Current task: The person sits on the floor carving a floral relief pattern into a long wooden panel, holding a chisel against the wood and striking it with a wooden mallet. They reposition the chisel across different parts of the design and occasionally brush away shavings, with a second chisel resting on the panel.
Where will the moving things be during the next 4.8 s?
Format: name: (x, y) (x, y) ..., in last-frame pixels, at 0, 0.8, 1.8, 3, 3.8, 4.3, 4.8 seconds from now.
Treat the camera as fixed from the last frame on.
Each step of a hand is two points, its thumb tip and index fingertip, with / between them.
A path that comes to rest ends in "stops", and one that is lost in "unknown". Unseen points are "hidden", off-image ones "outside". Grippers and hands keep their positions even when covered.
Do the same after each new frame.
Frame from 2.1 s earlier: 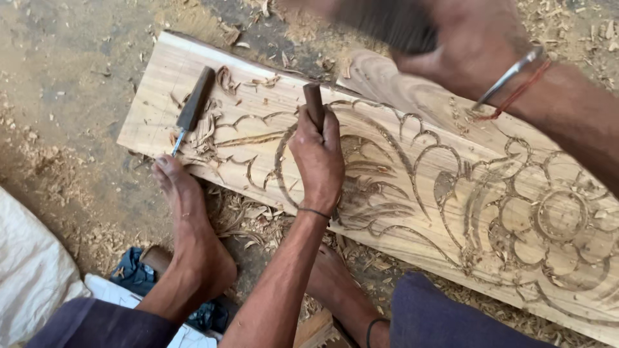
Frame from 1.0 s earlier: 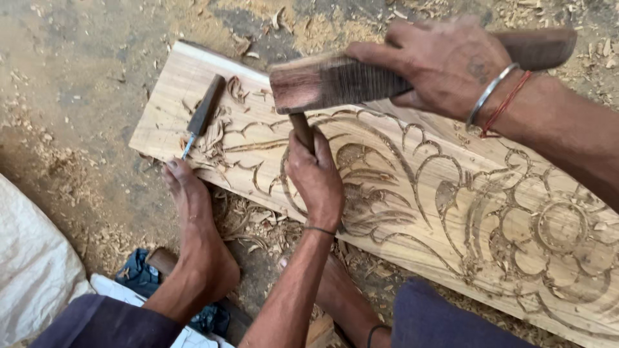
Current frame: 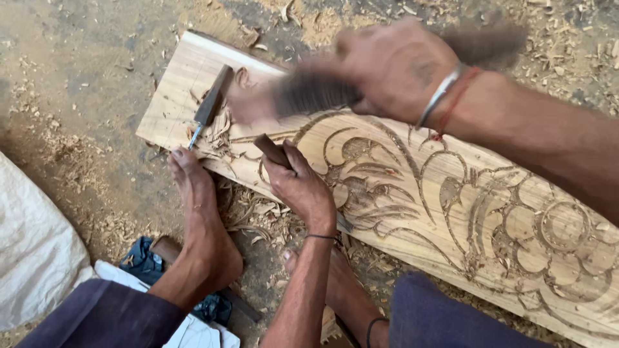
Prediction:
wooden mallet: (368, 75) (369, 98) (538, 214) (515, 247) (517, 246) (523, 243) (522, 251)
chisel with round brown handle: (298, 178) (307, 192) (562, 134) (475, 165) (470, 182) (463, 124) (451, 114)
left hand: (288, 144)/(285, 150) (272, 167)/(281, 173) outside/(613, 103) (507, 135)/(491, 159) (507, 154)/(489, 172) (507, 106)/(478, 127) (487, 92)/(467, 109)
right hand: (347, 97)/(301, 63) (363, 137)/(343, 72) (512, 247)/(553, 228) (497, 264)/(543, 251) (498, 258)/(539, 245) (502, 255)/(543, 243) (500, 259)/(544, 249)

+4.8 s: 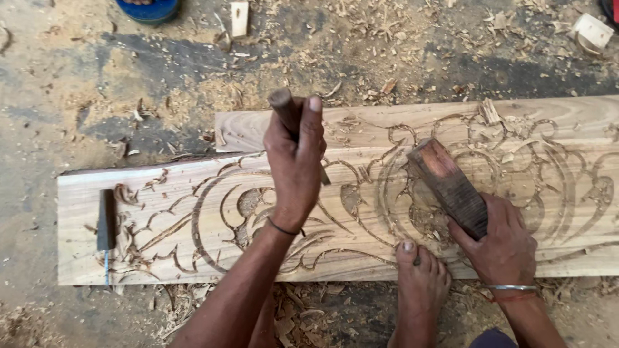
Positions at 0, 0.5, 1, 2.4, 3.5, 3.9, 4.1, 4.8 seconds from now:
wooden mallet: (464, 205) (467, 199) (469, 195) (462, 200) (463, 197) (471, 187) (473, 194) (481, 227)
chisel with round brown handle: (301, 138) (359, 155) (363, 157) (322, 148) (327, 144) (261, 87) (323, 92) (400, 90)
left hand: (315, 109)/(317, 124) (380, 139)/(373, 128) (390, 139)/(378, 128) (342, 118)/(339, 129) (347, 114)/(343, 121) (259, 47)/(271, 49) (319, 43)/(325, 26) (422, 67)/(432, 71)
right hand: (450, 222)/(482, 194) (455, 221)/(482, 205) (456, 214)/(485, 201) (450, 218)/(479, 191) (452, 213)/(481, 190) (457, 206)/(493, 183) (460, 211)/(495, 189) (468, 249)/(498, 216)

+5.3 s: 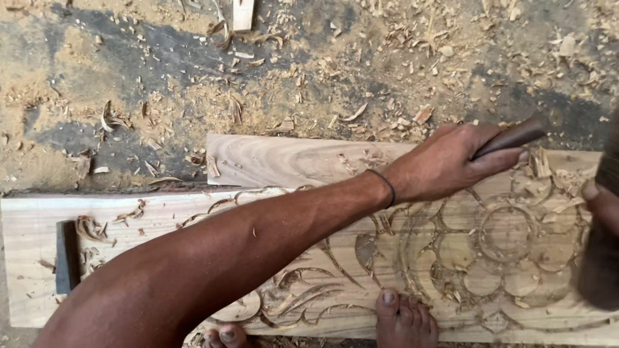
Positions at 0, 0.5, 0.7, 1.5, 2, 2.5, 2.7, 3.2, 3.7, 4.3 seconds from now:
wooden mallet: (605, 227) (582, 132) (582, 133) (577, 101) (546, 80) (555, 57) (560, 71) (565, 74) (560, 66) (528, 54)
chisel with round brown handle: (466, 157) (463, 156) (459, 157) (433, 143) (407, 128) (386, 118) (409, 125) (438, 141) (412, 131) (387, 129)
left hand: (517, 158)/(500, 161) (510, 153)/(488, 163) (509, 151)/(489, 161) (483, 133)/(474, 138) (447, 107)/(442, 118) (422, 77)/(424, 96) (452, 95)/(452, 108) (492, 126)/(479, 139) (461, 111)/(456, 124) (428, 95)/(426, 114)
right hand: (544, 211)/(554, 211) (547, 162)/(548, 162) (553, 159)/(552, 152) (548, 138)/(553, 103) (522, 110)/(528, 64) (513, 105)/(527, 96) (521, 108)/(526, 100) (539, 127)/(539, 112) (531, 104)/(534, 69) (500, 96)/(504, 48)

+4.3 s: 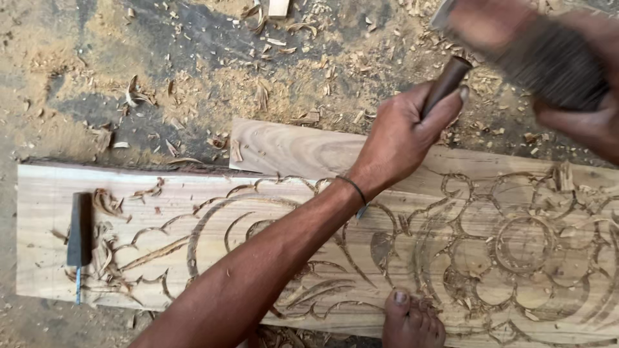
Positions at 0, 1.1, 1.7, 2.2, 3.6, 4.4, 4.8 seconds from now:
wooden mallet: (561, 68) (537, 5) (498, 9) (492, 9) (468, 20) (439, 49) (444, 58)
chisel with round brown handle: (412, 130) (383, 127) (367, 132) (363, 150) (352, 140) (337, 150) (342, 151)
left hand: (460, 99)/(453, 119) (413, 84)/(409, 103) (394, 88)/(396, 105) (387, 89)/(389, 115) (371, 97)/(378, 118) (349, 102)/(357, 124) (361, 110)/(366, 131)
right hand: (528, 108)/(537, 59) (486, 61)/outside (470, 65)/outside (461, 54)/outside (454, 68)/(439, 6) (447, 81)/(412, 3) (455, 87)/(422, 4)

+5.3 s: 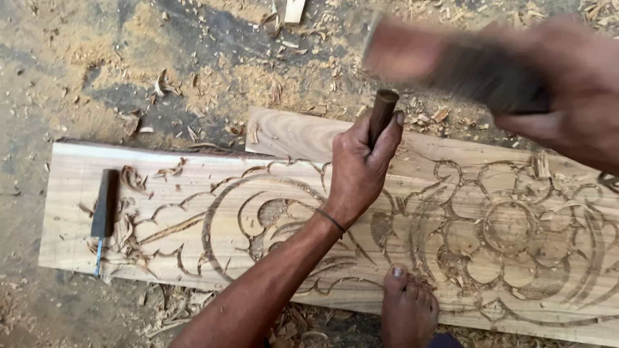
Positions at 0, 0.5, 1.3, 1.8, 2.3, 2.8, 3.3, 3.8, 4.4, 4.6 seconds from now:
wooden mallet: (498, 79) (564, 140) (524, 252) stops
chisel with round brown handle: (369, 153) (358, 156) (465, 248) (426, 254) (406, 311) (406, 315) (403, 311) (405, 312) (396, 300) (394, 294)
left hand: (399, 119)/(395, 134) (413, 132)/(407, 138) (463, 322)/(494, 304) (359, 247)/(354, 226) (388, 273)/(389, 276) (383, 274)/(387, 279) (379, 267)/(382, 276) (381, 267)/(384, 278) (382, 266)/(388, 271) (380, 260)/(384, 269)
right hand: (490, 113)/(478, 48) (529, 187)/(576, 112) (482, 237)/(451, 229) (425, 275)/(426, 253) (419, 346)/(419, 315) (420, 347)/(420, 319) (415, 345)/(413, 313) (415, 340)/(416, 314) (407, 336)/(408, 308) (408, 333)/(407, 304)

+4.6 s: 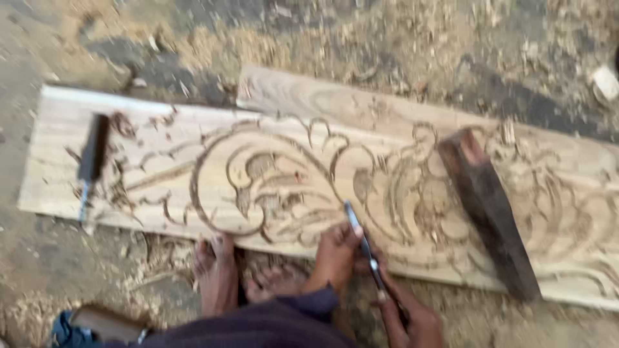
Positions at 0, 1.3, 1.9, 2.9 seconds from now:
chisel with round brown handle: (373, 264) (370, 262) (360, 247) (357, 246)
left hand: (361, 232)/(365, 241) (359, 218)/(362, 229) (351, 211)/(358, 221) (349, 202)/(356, 214)
right hand: (385, 301)/(385, 274) (375, 288)/(377, 261) (368, 283)/(371, 259) (362, 277)/(363, 251)

